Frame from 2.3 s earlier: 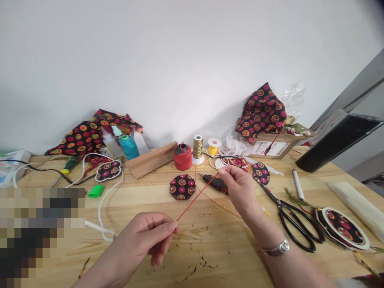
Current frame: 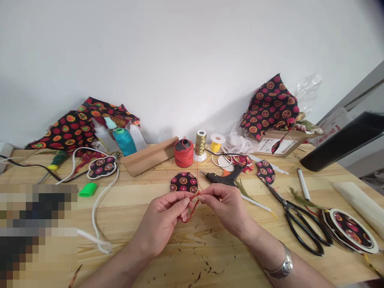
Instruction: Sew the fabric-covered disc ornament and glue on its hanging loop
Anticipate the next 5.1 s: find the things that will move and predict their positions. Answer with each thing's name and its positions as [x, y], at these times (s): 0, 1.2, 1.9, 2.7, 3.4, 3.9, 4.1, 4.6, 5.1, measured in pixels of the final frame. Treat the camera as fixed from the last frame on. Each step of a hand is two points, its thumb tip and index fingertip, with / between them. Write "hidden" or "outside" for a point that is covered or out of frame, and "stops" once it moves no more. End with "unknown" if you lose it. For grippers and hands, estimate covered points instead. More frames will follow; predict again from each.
short red cord: [191, 213] [194, 201] [194, 206] [196, 203] [178, 193] [169, 177] [167, 176] [163, 175] [163, 175]
left hand: [190, 200]/[195, 197] [193, 203]/[197, 205] [196, 210]/[199, 213] [190, 208]/[198, 201] [179, 191]/[180, 189] [169, 181]/[169, 179] [167, 180]/[168, 177] [165, 179]/[166, 176] [164, 178]/[165, 176]
right hand: [199, 196]/[197, 200] [201, 191]/[195, 193] [196, 204]/[195, 205] [198, 198]/[198, 206] [230, 168]/[226, 170] [188, 204]/[189, 187] [178, 204]/[183, 171] [178, 202]/[183, 169] [178, 200]/[184, 168]

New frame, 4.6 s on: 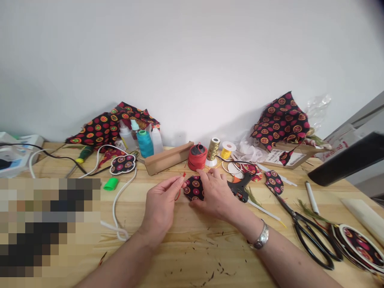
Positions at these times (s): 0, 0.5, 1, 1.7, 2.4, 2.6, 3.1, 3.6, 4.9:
short red cord: [184, 175] [183, 175] [191, 179] [201, 193] [210, 201] [210, 202] [205, 193] [206, 196] [206, 198]
black patterned fabric-covered disc: [194, 188] [194, 189] [206, 189] [211, 192] [216, 205] [215, 205] [215, 212] stops
left hand: [186, 178]/[185, 177] [185, 178]/[184, 176] [190, 182]/[191, 180] [201, 195]/[203, 191] [207, 206]/[215, 205] [206, 205]/[213, 203] [199, 197]/[207, 194] [201, 199]/[206, 198] [200, 200]/[205, 201]
right hand: [193, 202]/[197, 172] [192, 200]/[199, 170] [204, 200]/[218, 165] [204, 201]/[228, 171] [214, 194]/[210, 195] [214, 194]/[211, 197] [215, 198]/[214, 203] stops

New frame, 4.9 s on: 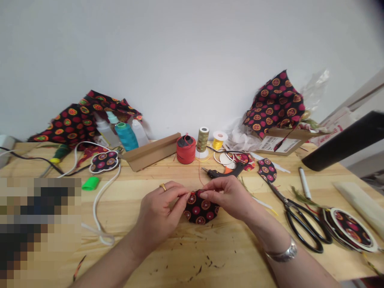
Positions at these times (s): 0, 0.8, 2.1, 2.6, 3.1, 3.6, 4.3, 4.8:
short red cord: [192, 193] [191, 191] [188, 189] [188, 190] [184, 184] [184, 184] [185, 186] hidden
black patterned fabric-covered disc: [201, 207] [199, 205] [194, 201] [193, 203] [190, 196] [190, 195] [191, 198] [185, 195]
black hot glue gun: [221, 174] [221, 174] [221, 174] [222, 180] [242, 155] [243, 157] outside hidden
long narrow cardboard box: [152, 152] [152, 152] [152, 152] [152, 152] [152, 152] [152, 152] [154, 154] [135, 169]
left hand: [186, 196]/[190, 196] [186, 197]/[194, 194] [187, 191]/[190, 188] [186, 192]/[190, 189] [182, 187]/[186, 183] [183, 186]/[185, 182] [185, 187]/[189, 185] [180, 185]/[185, 182]
right hand: [201, 195]/[200, 198] [198, 194]/[198, 197] [234, 167]/[226, 166] [233, 175]/[221, 174] [241, 171]/[230, 155] [234, 168]/[226, 161] [221, 29]/[221, 28] unknown

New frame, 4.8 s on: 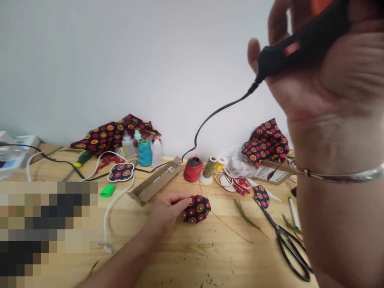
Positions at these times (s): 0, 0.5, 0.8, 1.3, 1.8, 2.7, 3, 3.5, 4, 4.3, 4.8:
black patterned fabric-covered disc: [196, 209] [194, 207] [192, 202] [196, 207] [196, 201] [198, 207] [197, 206] [199, 205] stops
black hot glue gun: [321, 28] [335, 159] [338, 187] [245, 196] [231, 209] [228, 212] [228, 213] [232, 210] [228, 214] [228, 212] [234, 209]
left hand: [194, 199]/[196, 198] [191, 196]/[193, 194] [188, 191]/[188, 188] [193, 195]/[193, 194] [192, 196]/[194, 192] [194, 201]/[198, 198] stops

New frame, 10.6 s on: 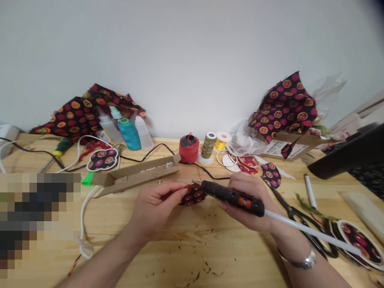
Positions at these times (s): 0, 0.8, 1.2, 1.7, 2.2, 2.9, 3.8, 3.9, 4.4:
black patterned fabric-covered disc: [193, 195] [193, 195] [192, 196] [192, 196] [192, 196] [193, 196] [200, 203] stops
black hot glue gun: [233, 198] [235, 199] [232, 201] [230, 202] [232, 201] [232, 203] [236, 182] [231, 184] [228, 182]
left hand: [186, 190]/[191, 186] [186, 192]/[190, 186] [186, 192]/[191, 187] [186, 192]/[191, 187] [186, 191]/[191, 187] [186, 191]/[191, 187] [192, 196]/[197, 193] [193, 196]/[198, 193] [193, 195]/[195, 185]
right hand: [222, 205]/[233, 206] [222, 208]/[235, 207] [222, 209]/[234, 210] [220, 210]/[232, 210] [222, 208]/[235, 210] [222, 210]/[234, 211] [215, 199]/[218, 184] [212, 203]/[214, 188] [214, 198]/[216, 192]

